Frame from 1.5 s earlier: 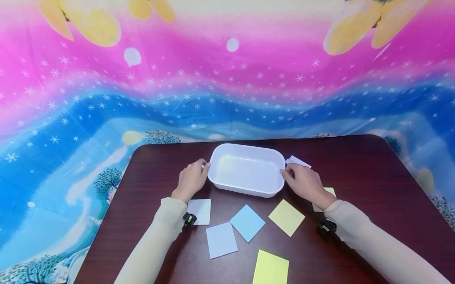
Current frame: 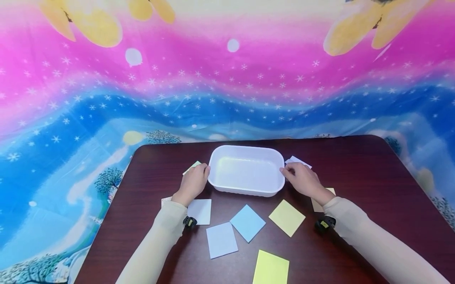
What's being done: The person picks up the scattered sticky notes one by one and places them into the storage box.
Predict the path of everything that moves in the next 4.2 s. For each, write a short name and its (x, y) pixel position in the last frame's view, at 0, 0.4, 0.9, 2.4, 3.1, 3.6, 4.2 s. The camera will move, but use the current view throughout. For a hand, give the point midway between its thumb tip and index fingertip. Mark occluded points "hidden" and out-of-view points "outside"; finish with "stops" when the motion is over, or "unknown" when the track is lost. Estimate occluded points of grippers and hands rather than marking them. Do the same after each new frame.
left hand: (210, 168) (211, 170) (211, 173) (212, 177) (211, 175) (211, 176) (219, 180)
right hand: (285, 174) (285, 173) (285, 170) (285, 167) (289, 167) (292, 166) (288, 175)

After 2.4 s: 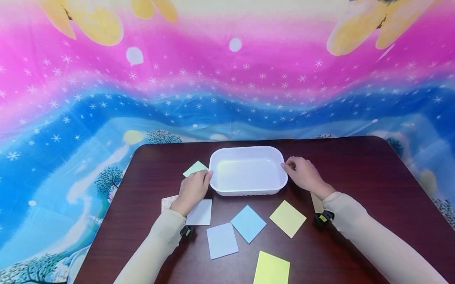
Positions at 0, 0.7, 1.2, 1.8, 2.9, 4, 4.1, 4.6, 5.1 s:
left hand: (213, 177) (212, 175) (211, 176) (220, 180) (235, 188) (243, 196) (245, 197) (251, 198) (258, 199)
right hand: (287, 168) (290, 168) (294, 167) (290, 176) (285, 186) (279, 198) (279, 198) (283, 195) (293, 187)

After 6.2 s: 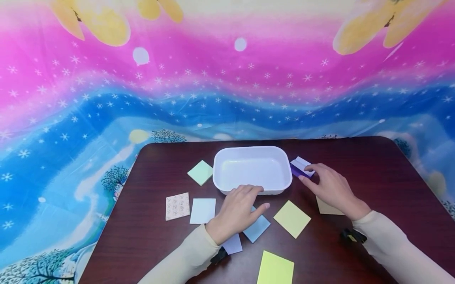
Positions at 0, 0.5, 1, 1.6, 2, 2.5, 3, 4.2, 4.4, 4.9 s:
left hand: (269, 198) (272, 199) (277, 200) (282, 198) (286, 198) (287, 199) (286, 199) (289, 195) (289, 193) (286, 190)
right hand: (307, 175) (309, 170) (306, 164) (308, 165) (307, 167) (308, 167) (308, 160) (312, 159) (315, 157) (316, 155)

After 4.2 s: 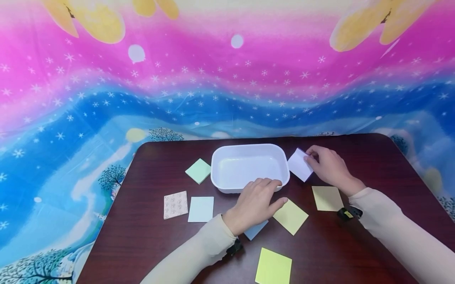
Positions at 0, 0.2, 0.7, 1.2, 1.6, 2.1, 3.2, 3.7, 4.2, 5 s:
purple sticky note pad with white backing: (301, 165) (303, 163) (302, 161) (298, 163) (294, 166) (290, 170) (277, 170) (272, 168) (269, 166) (267, 163)
left hand: (286, 192) (286, 191) (283, 187) (280, 185) (274, 182) (269, 181) (259, 178) (256, 174) (253, 171) (252, 168)
right hand: (310, 157) (312, 155) (313, 152) (308, 154) (303, 157) (299, 162) (283, 161) (279, 159) (276, 159) (274, 154)

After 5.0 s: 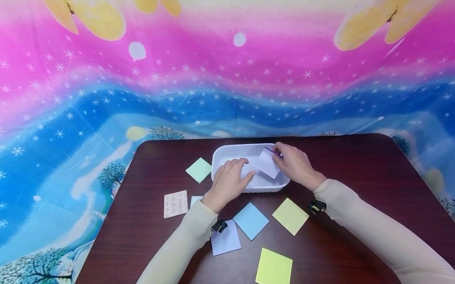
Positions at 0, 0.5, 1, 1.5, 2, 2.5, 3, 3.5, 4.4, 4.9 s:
left hand: (254, 168) (253, 167) (253, 167) (253, 167) (254, 168) (254, 168) (255, 169) (253, 170) (252, 172) (251, 177)
right hand: (275, 154) (272, 151) (271, 150) (268, 156) (265, 166) (260, 172) (258, 172) (257, 173) (257, 176) (260, 181)

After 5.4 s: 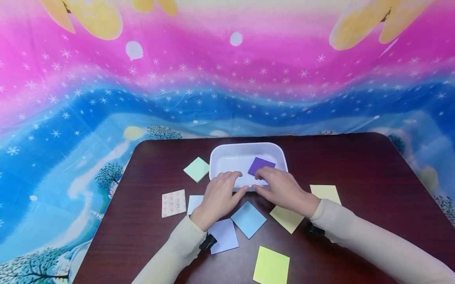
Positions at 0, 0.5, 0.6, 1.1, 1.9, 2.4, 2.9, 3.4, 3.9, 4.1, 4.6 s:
left hand: (247, 182) (244, 185) (243, 186) (239, 191) (231, 189) (226, 189) (221, 187) (215, 185) (212, 184) (211, 184) (207, 181)
right hand: (257, 184) (254, 191) (254, 193) (251, 198) (247, 197) (245, 196) (244, 195) (242, 193) (236, 194) (233, 194) (230, 195)

